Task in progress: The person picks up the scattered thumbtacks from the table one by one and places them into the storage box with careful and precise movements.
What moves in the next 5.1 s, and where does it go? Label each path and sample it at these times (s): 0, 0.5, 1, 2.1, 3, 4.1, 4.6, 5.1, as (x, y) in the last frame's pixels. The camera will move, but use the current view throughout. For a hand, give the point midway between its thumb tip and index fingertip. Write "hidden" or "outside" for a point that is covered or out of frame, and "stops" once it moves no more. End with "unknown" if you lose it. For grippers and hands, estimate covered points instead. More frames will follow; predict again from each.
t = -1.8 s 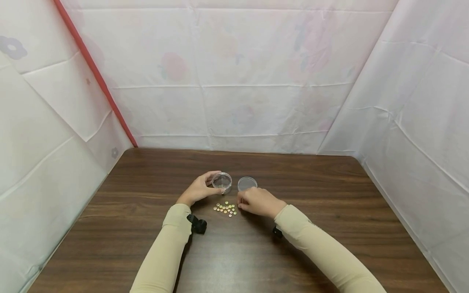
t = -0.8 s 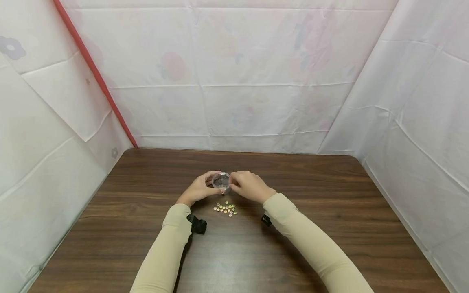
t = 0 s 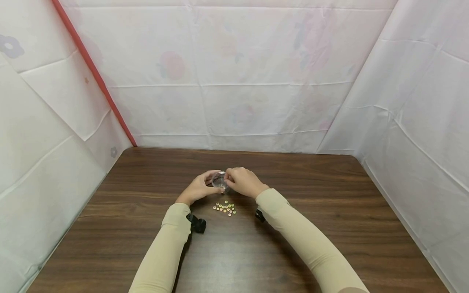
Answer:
gold thumbtack: (232, 205) (232, 205) (232, 205) (233, 205) (233, 202) (230, 183) (227, 180) hidden
right hand: (219, 182) (221, 182) (224, 192) (227, 206) (227, 203) (223, 183) (221, 181) (221, 180)

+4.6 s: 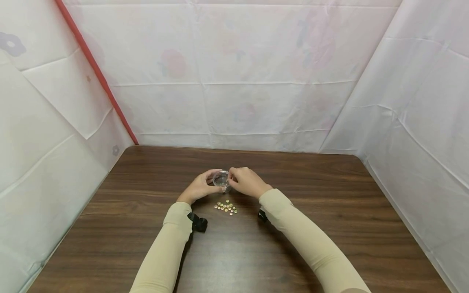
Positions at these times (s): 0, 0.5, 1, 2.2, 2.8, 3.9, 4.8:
gold thumbtack: (235, 211) (235, 211) (235, 211) (235, 211) hidden (234, 201) (230, 180)
right hand: (222, 181) (222, 180) (225, 183) (228, 208) unknown

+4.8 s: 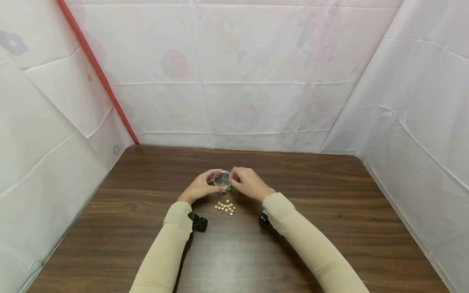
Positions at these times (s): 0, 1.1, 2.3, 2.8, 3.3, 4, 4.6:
gold thumbtack: (234, 208) (234, 208) (234, 208) (233, 208) (234, 207) (234, 204) (231, 191)
right hand: (224, 180) (222, 177) (227, 205) (228, 209) unknown

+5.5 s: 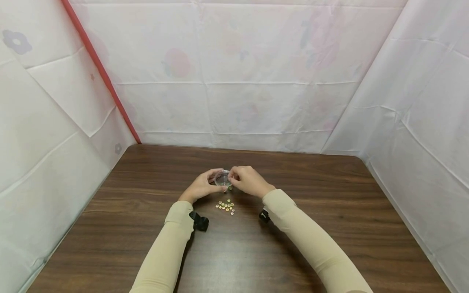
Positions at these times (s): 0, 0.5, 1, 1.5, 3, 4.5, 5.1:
gold thumbtack: (232, 204) (232, 204) (232, 204) (232, 204) (232, 204) (231, 183) (228, 179)
right hand: (222, 179) (221, 180) (220, 181) (223, 184) (225, 204) (224, 183) (222, 179)

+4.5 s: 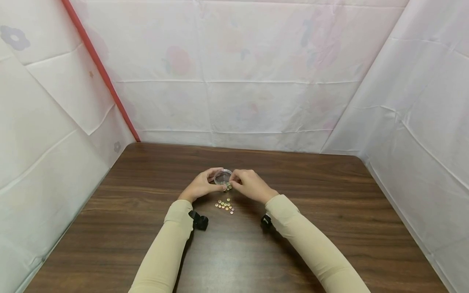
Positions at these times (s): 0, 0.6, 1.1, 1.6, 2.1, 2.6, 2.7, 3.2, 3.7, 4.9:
gold thumbtack: (228, 199) (228, 199) (228, 199) (228, 199) (228, 199) (228, 199) (228, 199) (228, 200) (229, 199) (232, 182)
right hand: (224, 183) (222, 178) (221, 178) (221, 179) (224, 182) (223, 192) (222, 194) (222, 200) (222, 200) (226, 183)

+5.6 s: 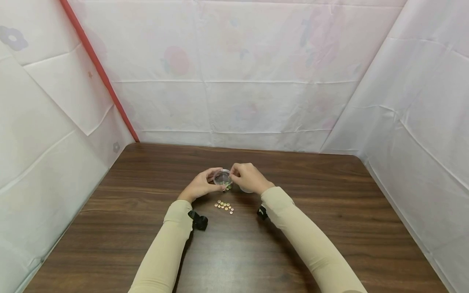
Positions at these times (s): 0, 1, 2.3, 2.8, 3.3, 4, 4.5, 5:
right hand: (224, 176) (222, 174) (224, 185) (225, 197) (225, 208) (225, 210) (227, 208) (227, 201)

